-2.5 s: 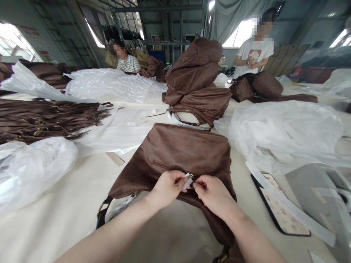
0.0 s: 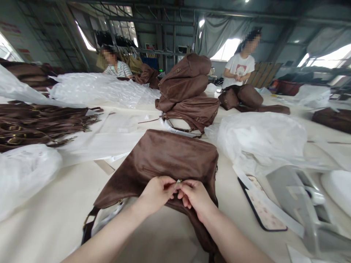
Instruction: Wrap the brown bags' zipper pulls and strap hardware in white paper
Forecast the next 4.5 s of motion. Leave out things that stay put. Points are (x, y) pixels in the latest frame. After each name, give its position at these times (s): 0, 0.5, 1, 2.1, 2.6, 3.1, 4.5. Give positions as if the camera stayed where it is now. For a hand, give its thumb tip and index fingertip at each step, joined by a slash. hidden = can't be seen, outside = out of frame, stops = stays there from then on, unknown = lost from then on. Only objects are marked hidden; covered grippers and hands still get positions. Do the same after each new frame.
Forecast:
piece of clear tape: hidden hidden (346, 236) (245, 195) (175, 187) (176, 188) (179, 182)
right hand: (176, 184)/(174, 189) outside/(339, 212) outside (250, 204)/(247, 202) (176, 188)/(177, 193) (175, 191)/(174, 195) (181, 183)/(180, 193)

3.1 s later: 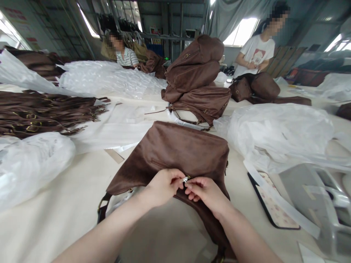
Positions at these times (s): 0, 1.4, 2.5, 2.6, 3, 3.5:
small white wrapping paper: (185, 180) (188, 175) (187, 182) (183, 180) (191, 181) (196, 174)
left hand: (182, 181)/(187, 184) (184, 177)/(186, 183) (181, 171)/(187, 167) (183, 172)/(189, 169) (191, 176)/(189, 170) (192, 172)/(193, 175)
right hand: (185, 184)/(183, 187) (191, 176)/(190, 185) (189, 188)/(187, 191) (185, 186)/(184, 189) (196, 183)/(196, 188) (200, 174)/(202, 178)

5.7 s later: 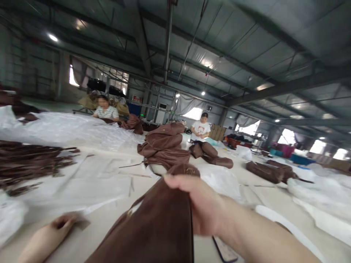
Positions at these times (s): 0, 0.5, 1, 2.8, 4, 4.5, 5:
brown leather shoulder bag: (154, 223) (193, 176) (212, 153) stops
brown leather shoulder bag: (169, 158) (169, 158) (169, 158) (160, 204) (154, 211) (154, 211) (157, 210)
small white wrapping paper: outside outside outside outside (173, 217) (173, 218) (174, 221)

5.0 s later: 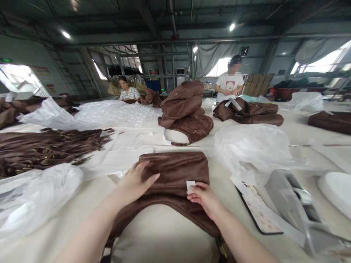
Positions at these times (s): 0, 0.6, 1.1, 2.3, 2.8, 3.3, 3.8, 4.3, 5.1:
small white wrapping paper: (191, 187) (191, 185) (186, 192) (186, 194) (186, 191) (180, 189) (181, 187) (181, 186) (184, 185)
right hand: (189, 187)/(190, 188) (190, 187)/(191, 187) (190, 192)/(190, 196) (191, 194)/(190, 198) (190, 197)/(187, 198) (191, 193)/(187, 196) (183, 190)/(181, 192) (186, 186)/(182, 189) (185, 184)/(185, 191)

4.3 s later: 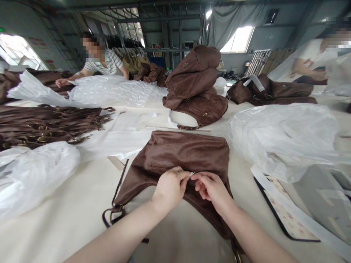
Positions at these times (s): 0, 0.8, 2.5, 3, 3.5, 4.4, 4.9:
piece of clear tape: hidden hidden outside outside (242, 189) (191, 181) (192, 178)
left hand: (187, 177)/(193, 179) (189, 189)/(195, 178) (194, 181)/(190, 177) (194, 182)/(191, 180) (186, 182)/(190, 183) (185, 179)/(189, 181) (188, 181)/(194, 183)
right hand: (197, 176)/(191, 178) (196, 174)/(195, 181) outside outside (248, 198)/(244, 194) (191, 182)/(190, 186) (190, 180)/(189, 187)

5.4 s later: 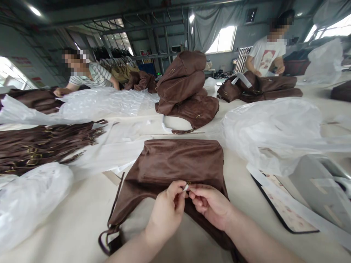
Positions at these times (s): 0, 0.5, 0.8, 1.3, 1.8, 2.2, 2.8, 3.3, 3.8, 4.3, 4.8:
small white wrapping paper: (186, 188) (183, 189) (185, 191) (188, 196) (194, 184) (196, 182) (199, 178) (195, 176) (192, 173) (188, 170) (188, 170)
left hand: (182, 194)/(185, 184) (182, 192)/(189, 187) (182, 197)/(191, 190) (177, 189)/(180, 186) (190, 181)/(186, 181) (194, 179)/(195, 179) (197, 179)/(196, 179) (192, 173)/(195, 170) (192, 173)/(192, 167) (189, 177)/(194, 170) (188, 168)/(186, 167)
right hand: (191, 192)/(189, 191) (186, 191)/(188, 194) (190, 185)/(188, 192) (185, 189)/(187, 198) (199, 189)/(200, 193) (203, 184)/(202, 188) (203, 181)/(204, 184) (202, 186)/(201, 187) (201, 188)/(200, 189) (213, 176)/(211, 178) (201, 188)/(202, 189)

